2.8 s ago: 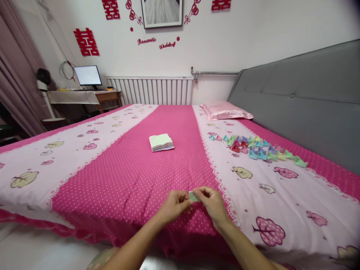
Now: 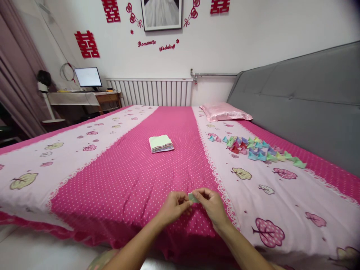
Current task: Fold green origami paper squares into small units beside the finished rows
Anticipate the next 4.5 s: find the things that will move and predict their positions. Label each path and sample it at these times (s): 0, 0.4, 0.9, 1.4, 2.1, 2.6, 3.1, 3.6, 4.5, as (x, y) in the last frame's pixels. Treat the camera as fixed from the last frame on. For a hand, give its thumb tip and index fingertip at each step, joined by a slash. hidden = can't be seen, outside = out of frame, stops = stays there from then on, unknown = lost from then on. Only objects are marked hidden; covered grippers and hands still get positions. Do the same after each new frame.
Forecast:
light green origami paper boat: (193, 198) (193, 198) (190, 193) (190, 192) (194, 183) (212, 165) (199, 135) (195, 138) (195, 136)
left hand: (194, 202)/(190, 208) (194, 202)/(190, 209) (192, 198)/(189, 204) (192, 197)/(190, 203) (184, 192)/(182, 182) (177, 184)/(174, 176) (176, 173)/(175, 171) (192, 133)/(194, 136) (196, 136)/(196, 137)
right hand: (194, 191)/(192, 194) (195, 191)/(193, 194) (193, 192)/(189, 192) (191, 191)/(188, 193) (195, 183)/(192, 185) (212, 163)/(211, 168) (200, 134)/(198, 137) (197, 137)/(195, 140) (199, 134)/(197, 135)

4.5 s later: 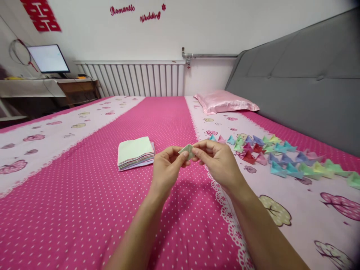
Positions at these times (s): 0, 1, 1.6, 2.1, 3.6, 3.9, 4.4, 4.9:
light green origami paper boat: (187, 151) (195, 152) (192, 148) (191, 149) (190, 152) (190, 153) (192, 156) (191, 153)
left hand: (190, 152)/(189, 153) (198, 160)/(195, 166) (195, 156)/(191, 163) (195, 157)/(191, 153) (189, 157)/(193, 153) (189, 158)/(194, 154) (192, 160)/(198, 158) (188, 159)/(194, 156)
right hand: (194, 149)/(190, 149) (200, 144)/(196, 146) (195, 150)/(190, 148) (195, 149)/(191, 149) (193, 155)/(190, 151) (193, 156)/(189, 152) (195, 158)/(191, 153) (198, 155)/(193, 152)

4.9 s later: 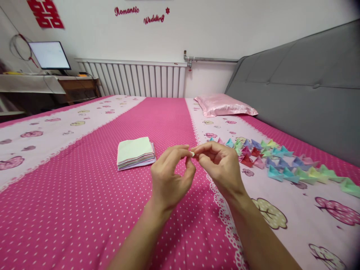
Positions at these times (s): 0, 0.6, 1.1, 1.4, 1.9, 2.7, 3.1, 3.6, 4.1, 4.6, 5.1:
light green origami paper boat: (192, 154) (190, 156) (192, 157) (190, 153) (189, 150) (187, 150) (186, 153) (184, 153) stops
left hand: (189, 160)/(195, 157) (190, 161)/(194, 156) (191, 159)/(195, 156) (191, 160)/(193, 156) (189, 160)/(192, 156) (183, 157)/(184, 154) (174, 151)/(175, 151) (172, 150)/(173, 149) (171, 149)/(173, 149) (170, 150)/(172, 149) (176, 152)/(176, 151)
right hand: (199, 156)/(194, 153) (193, 159)/(190, 154) (194, 158)/(193, 154) (192, 159)/(192, 155) (194, 159)/(194, 155) (196, 159)/(197, 157) (199, 156)/(201, 154) (201, 154)/(191, 152) (195, 161)/(182, 155) (188, 161)/(185, 158) (192, 156)/(189, 154)

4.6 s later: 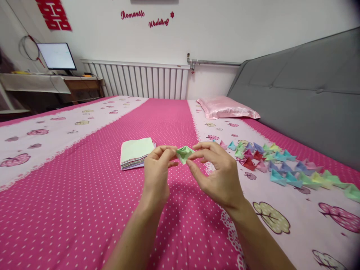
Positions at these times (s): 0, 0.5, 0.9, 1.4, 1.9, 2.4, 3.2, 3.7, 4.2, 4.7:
left hand: (175, 150)/(176, 150) (181, 152)/(181, 152) (182, 154)/(183, 153) (183, 155)/(184, 153) (186, 153)/(183, 152) (191, 154)/(188, 149) (190, 156)/(194, 152) (189, 158)/(192, 152) (188, 159)/(184, 149) (182, 164)/(183, 152)
right hand: (193, 162)/(189, 159) (197, 157)/(194, 155) (193, 159)/(192, 158) (191, 163)/(186, 158) (192, 160)/(186, 162) (196, 155)/(192, 154) (189, 165)/(186, 157) (191, 163)/(187, 160) (189, 166)/(187, 162) (191, 169)/(184, 157)

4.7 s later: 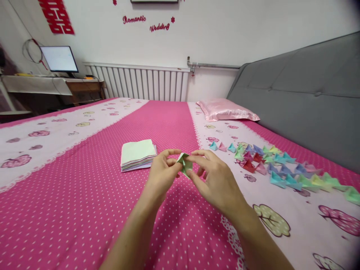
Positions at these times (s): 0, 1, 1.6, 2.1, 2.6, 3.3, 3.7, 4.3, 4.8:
light green origami paper boat: (184, 163) (185, 164) (188, 166) stops
left hand: (183, 166)/(183, 154) (187, 165)/(187, 159) (186, 169)/(189, 160) (189, 168)/(189, 160) (193, 163)/(189, 158) (195, 164)/(190, 158) stops
right hand: (191, 171)/(184, 159) (192, 168)/(191, 161) (192, 168)/(187, 159) (192, 168)/(187, 162) (194, 167)/(188, 163) (194, 167)/(186, 161) (197, 168)/(188, 159) (203, 168)/(191, 158) (206, 167)/(196, 154)

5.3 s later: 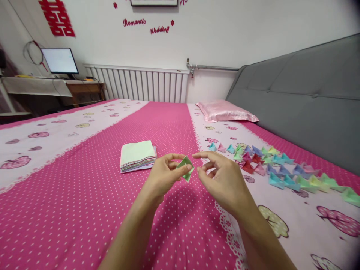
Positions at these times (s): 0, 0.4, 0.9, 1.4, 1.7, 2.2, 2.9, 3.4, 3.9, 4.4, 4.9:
light green origami paper boat: (187, 168) (186, 168) (186, 168) (186, 168) (186, 168) (186, 166) (190, 169) (189, 166) (193, 164) (193, 160) (186, 158)
left hand: (194, 166)/(187, 159) (194, 166)/(187, 159) (194, 166)/(186, 158) (192, 165)/(186, 159) (192, 164)/(185, 158) (193, 164)/(186, 158) (189, 154)/(191, 159) (182, 150)/(187, 155) (191, 155)/(193, 158) (200, 167)/(201, 161) (188, 158)/(188, 154)
right hand: (203, 169)/(193, 156) (203, 169)/(193, 157) (203, 169)/(193, 157) (202, 169)/(193, 158) (203, 168)/(193, 158) (202, 168)/(193, 158) (199, 164)/(189, 164) (193, 168)/(188, 166) (199, 163)/(193, 161) (200, 161)/(194, 157) (193, 168)/(188, 152)

